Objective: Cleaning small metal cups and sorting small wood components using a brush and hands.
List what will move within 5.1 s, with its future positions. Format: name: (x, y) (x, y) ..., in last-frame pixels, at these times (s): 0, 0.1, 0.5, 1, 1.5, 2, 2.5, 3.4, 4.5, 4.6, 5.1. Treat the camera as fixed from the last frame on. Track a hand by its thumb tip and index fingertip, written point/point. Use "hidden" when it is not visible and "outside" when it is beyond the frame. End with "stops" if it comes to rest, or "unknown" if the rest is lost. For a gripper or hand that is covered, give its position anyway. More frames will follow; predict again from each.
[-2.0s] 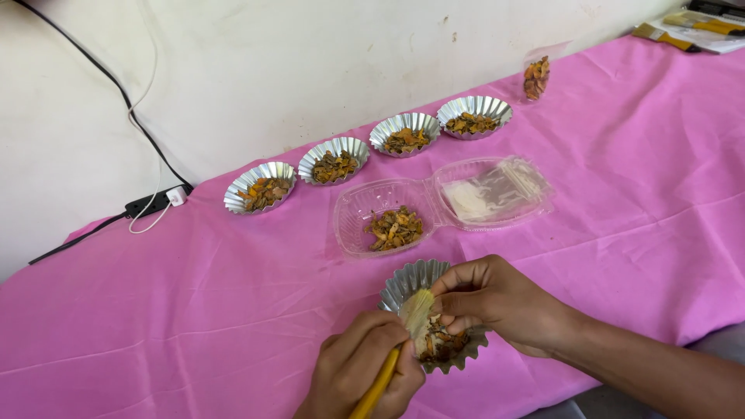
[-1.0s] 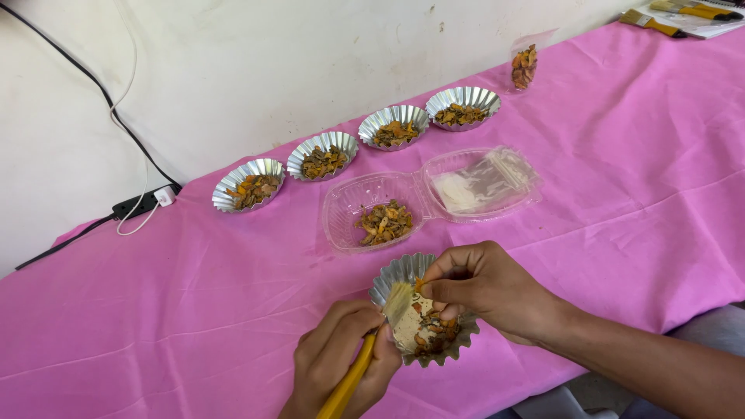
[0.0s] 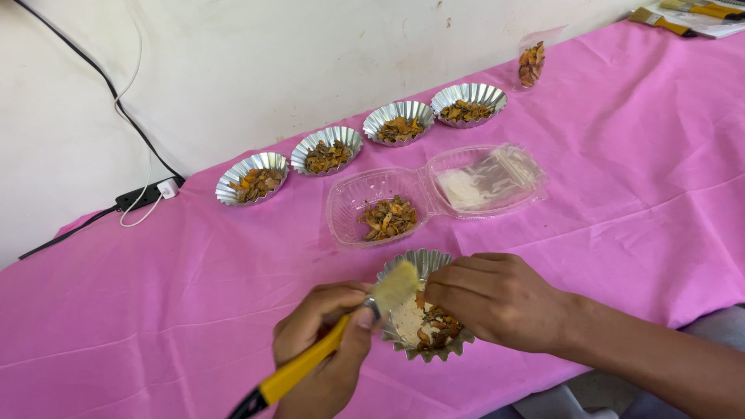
yellow-handled paintbrush: (326, 345) (337, 343) (328, 330) (346, 337) (354, 344) (356, 348) (359, 345) (345, 368) (344, 321) (338, 320) (332, 314)
left hand: (376, 314)/(374, 304) (376, 317)/(377, 316) (372, 302)/(373, 296) (370, 310)/(367, 312) (359, 309)/(365, 313) (360, 316)/(362, 318) (362, 316)/(363, 319) (368, 322)/(366, 324) (376, 309)/(369, 316) (374, 298)/(369, 307) (367, 299)/(361, 312)
right hand: (443, 299)/(425, 295) (444, 309)/(426, 304) (433, 303)/(425, 302) (420, 200)/(405, 202) (454, 298)/(446, 304) (446, 308)/(448, 308) (443, 297)/(447, 299) (428, 282)/(423, 287) (436, 311)/(420, 310) (441, 307)/(416, 308) (436, 307)/(411, 304)

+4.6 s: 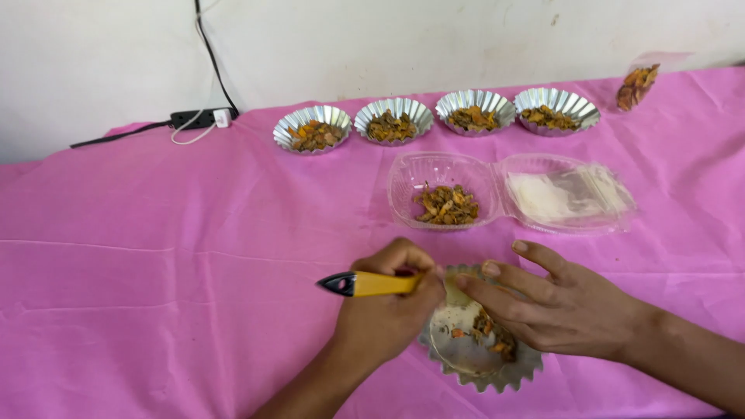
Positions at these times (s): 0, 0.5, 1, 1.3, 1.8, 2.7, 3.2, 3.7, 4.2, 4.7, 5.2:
yellow-handled paintbrush: (396, 285) (390, 278) (399, 293) (414, 306) (413, 313) (409, 314) (401, 318) (396, 318) (388, 320) (388, 323) (398, 324)
left hand: (438, 274)/(432, 281) (430, 273)/(422, 284) (432, 286)/(417, 296) (435, 298)/(415, 298) (428, 298)/(418, 300) (432, 301)/(414, 304) (429, 292)/(420, 300) (427, 288)/(421, 300) (432, 284)/(427, 293) (432, 291)/(423, 300) (434, 294)/(423, 303)
right hand: (497, 303)/(469, 297) (491, 301)/(464, 291) (468, 195)/(476, 188) (494, 256)/(492, 249) (481, 318)/(502, 321) (476, 294)/(474, 297) (477, 280)/(474, 280) (478, 284)/(471, 284) (483, 281)/(475, 281) (491, 276)/(483, 271) (491, 278)/(484, 271)

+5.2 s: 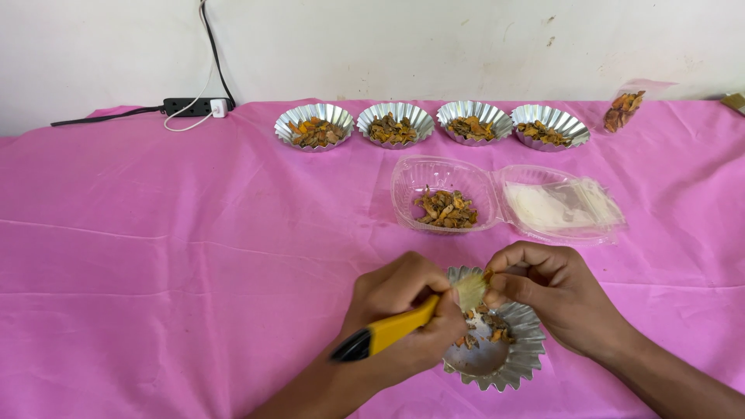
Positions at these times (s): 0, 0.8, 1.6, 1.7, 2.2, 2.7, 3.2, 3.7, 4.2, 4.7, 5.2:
yellow-handled paintbrush: (410, 321) (420, 321) (425, 322) (421, 318) (430, 313) (422, 320) (420, 334) (407, 338) (384, 328) (392, 328) (396, 329)
small orange-brown wood chip: (488, 277) (489, 280) (482, 234) (473, 205) hidden hidden hidden hidden hidden hidden hidden
left hand: (445, 293)/(437, 301) (446, 292)/(443, 299) (451, 286)/(453, 286) (445, 285)/(448, 283) (462, 297)/(461, 281) (442, 308)/(453, 293) (435, 316)/(452, 305) (445, 323)/(449, 304) (439, 315)/(443, 300) (440, 319)/(444, 304) (452, 320)/(453, 299)
right hand: (492, 283)/(486, 276) (492, 285)/(480, 267) (493, 239)/(492, 230) (476, 210)/(481, 201) (512, 207)/(541, 246) (503, 295)/(497, 284) (493, 331)/(488, 323) (483, 300)/(475, 288) (476, 308)/(468, 297) (484, 304)/(477, 296) (483, 304)/(479, 298)

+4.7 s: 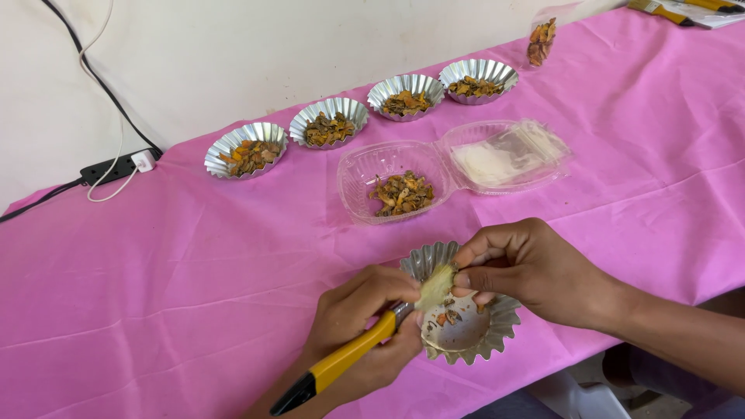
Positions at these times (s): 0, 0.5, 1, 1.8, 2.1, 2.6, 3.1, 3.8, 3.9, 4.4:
yellow-handled paintbrush: (367, 341) (370, 341) (360, 341) (365, 339) (356, 339) (371, 346) (366, 348) (371, 351) (375, 345) (382, 349)
small dark brown wood chip: (455, 269) (458, 270) (457, 271) (454, 276) (451, 270) (453, 265) (457, 268) (410, 180) hidden hidden
right hand: (459, 279)/(451, 272) (457, 279)/(451, 275) (456, 288)/(454, 268) (460, 285)/(439, 264) (456, 282)/(446, 266) (454, 280)/(452, 267) (457, 284)/(448, 271) (413, 186)/(416, 178) (413, 181)/(409, 159) (469, 266)/(467, 264)

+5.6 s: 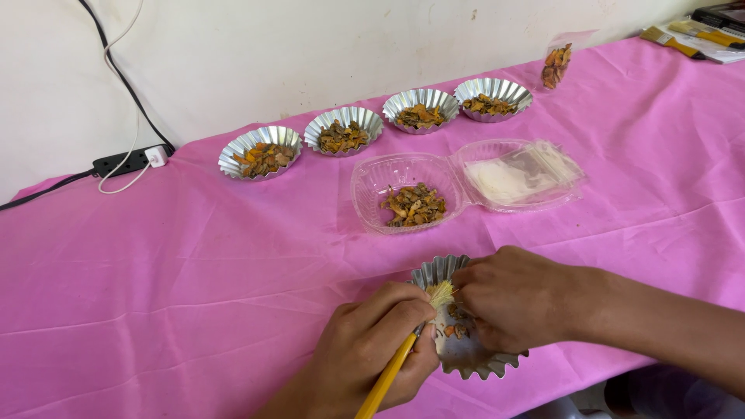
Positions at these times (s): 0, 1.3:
yellow-handled paintbrush: (398, 361) (361, 332)
left hand: (420, 323)/(425, 320) (407, 304)/(407, 295)
right hand: (487, 326)/(495, 317) (443, 257)/(440, 275)

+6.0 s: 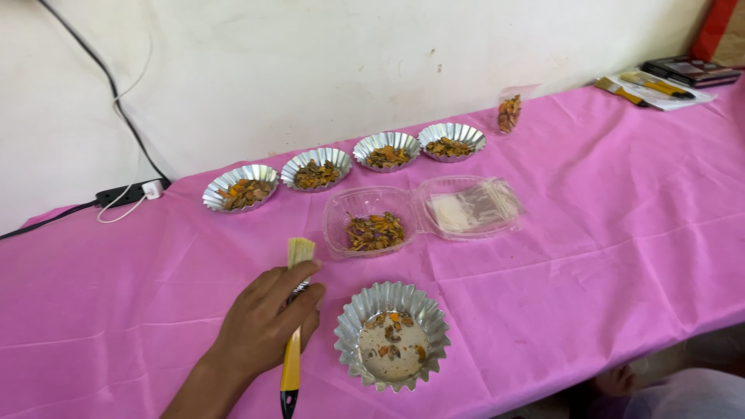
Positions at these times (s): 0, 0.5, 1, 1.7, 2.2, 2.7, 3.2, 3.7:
yellow-handled paintbrush: (293, 335) (308, 347) (309, 361) (313, 366) (307, 342) (338, 363) (320, 364) (317, 325)
small orange-brown wood chip: hidden hidden hidden hidden (397, 305) (409, 299) (402, 303) (401, 321)
left hand: (309, 299)/(318, 293) (330, 312)/(335, 307) (334, 318)/(337, 310) (337, 335)/(342, 319) (359, 328)/(355, 316) (373, 347)/(369, 323) (363, 335)/(362, 328) (349, 303)/(349, 324)

